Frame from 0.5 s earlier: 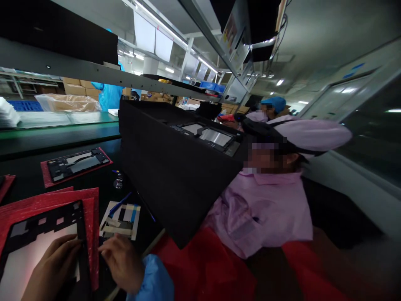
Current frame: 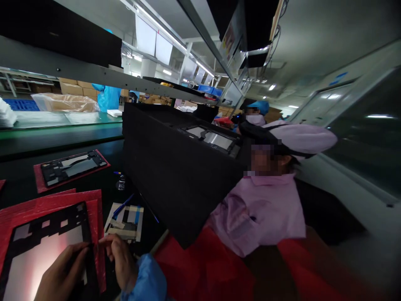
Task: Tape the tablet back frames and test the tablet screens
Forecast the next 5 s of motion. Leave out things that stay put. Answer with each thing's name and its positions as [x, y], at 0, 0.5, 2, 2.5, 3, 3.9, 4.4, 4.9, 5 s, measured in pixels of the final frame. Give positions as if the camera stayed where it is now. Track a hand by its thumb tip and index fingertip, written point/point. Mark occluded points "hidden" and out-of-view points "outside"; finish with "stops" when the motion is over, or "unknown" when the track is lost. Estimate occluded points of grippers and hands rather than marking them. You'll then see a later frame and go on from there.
left hand: [87, 252]/[89, 247] [85, 253]/[87, 247] [87, 249]/[91, 249] [89, 252]/[96, 246] [89, 253]/[97, 246] [91, 256]/[103, 248] [86, 250]/[90, 245] stops
right hand: [115, 241]/[101, 244] [105, 245]/[103, 246] [99, 245]/[96, 250] [100, 243]/[98, 246] [100, 242]/[98, 247] [102, 240]/[99, 247] [100, 243]/[99, 250] stops

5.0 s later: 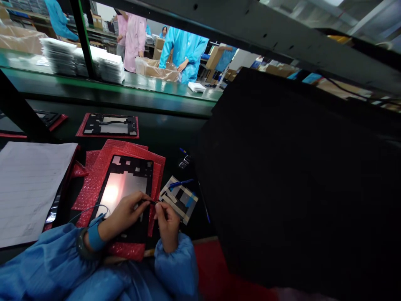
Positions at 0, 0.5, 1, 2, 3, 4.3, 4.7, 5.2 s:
black tablet screen with silver back and flex cable: [125, 196] [125, 196] [125, 196] [122, 198] [156, 194] [135, 180] [138, 180] [136, 178]
left hand: [148, 202]/[151, 202] [148, 203]/[150, 205] [148, 203]/[150, 205] [108, 194]/[107, 178] [138, 222]/[145, 199] [103, 186]/[129, 198] [105, 187]/[134, 195] [104, 189]/[137, 196]
right hand: [158, 204]/[154, 207] [158, 205]/[153, 209] [156, 204]/[152, 204] [122, 236]/[116, 223] [169, 223]/[167, 201] [167, 203]/[163, 193] [168, 206]/[164, 193] [149, 250]/[146, 226]

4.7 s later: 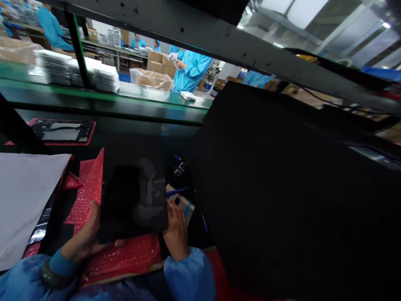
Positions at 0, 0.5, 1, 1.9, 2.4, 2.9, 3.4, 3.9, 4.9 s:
black tablet screen with silver back and flex cable: [133, 191] [133, 188] [138, 195] [146, 202] [151, 205] [148, 202] [148, 196] [141, 186] [134, 184]
left hand: [99, 200]/[130, 206] [98, 201]/[132, 207] [101, 207]/[135, 216] [109, 215]/[137, 231] [112, 221]/[135, 242] [114, 210]/[137, 215] [109, 206]/[137, 215] [107, 206]/[132, 206] [102, 200]/[131, 204]
right hand: [165, 215]/[160, 202] [146, 266]/[141, 239] [162, 216]/[162, 198] [154, 231]/[153, 207] [167, 221]/[176, 201] [188, 202]/[170, 197] [193, 204]/[174, 188] [129, 219]/[127, 201] [112, 249]/[118, 240]

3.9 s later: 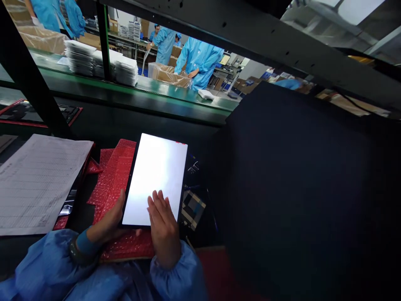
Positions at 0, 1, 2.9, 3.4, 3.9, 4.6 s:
black tablet screen with silver back and flex cable: [157, 180] [152, 176] [171, 178] [185, 168] [188, 151] [189, 149]
left hand: [126, 193]/[147, 197] [122, 187]/[147, 195] [132, 215]/[158, 207] [143, 194]/[166, 195] [144, 151]/[177, 176] [153, 155]/[182, 177]
right hand: [147, 209]/[148, 191] [132, 233]/[137, 225] unknown

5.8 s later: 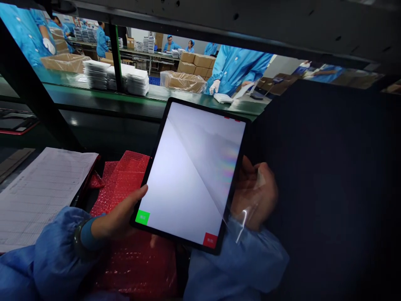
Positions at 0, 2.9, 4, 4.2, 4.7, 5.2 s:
black tablet screen with silver back and flex cable: [191, 174] hidden [163, 221] [167, 235] [163, 235] [160, 237]
clear protective screen film: [221, 169] [222, 238] [168, 222] [169, 235] [165, 235] [152, 254]
right hand: [262, 161]/[259, 165] outside [174, 275]/[163, 250] [176, 236]/[146, 212] [179, 252]/[164, 236] [165, 238]/[158, 239]

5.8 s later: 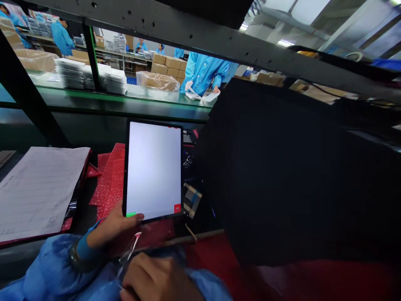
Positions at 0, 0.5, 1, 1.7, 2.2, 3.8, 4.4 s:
black tablet screen with silver back and flex cable: [154, 171] [151, 170] [157, 172] [160, 172] [163, 173] [166, 181] [166, 185]
clear protective screen film: [143, 241] [154, 235] [158, 233] [159, 232] [158, 232] [157, 240] [158, 239]
left hand: [145, 214]/[145, 201] [141, 216]/[141, 199] [147, 215]/[148, 203] [147, 217]/[148, 201] [147, 217]/[151, 207] [144, 229]/[145, 212] [146, 227]/[148, 209]
right hand: [119, 291]/[128, 285] [224, 224]/[214, 208] [197, 217]/[193, 217] [193, 220]/[192, 228] [193, 221]/[193, 232] [196, 216]/[193, 214] [195, 217]/[193, 214]

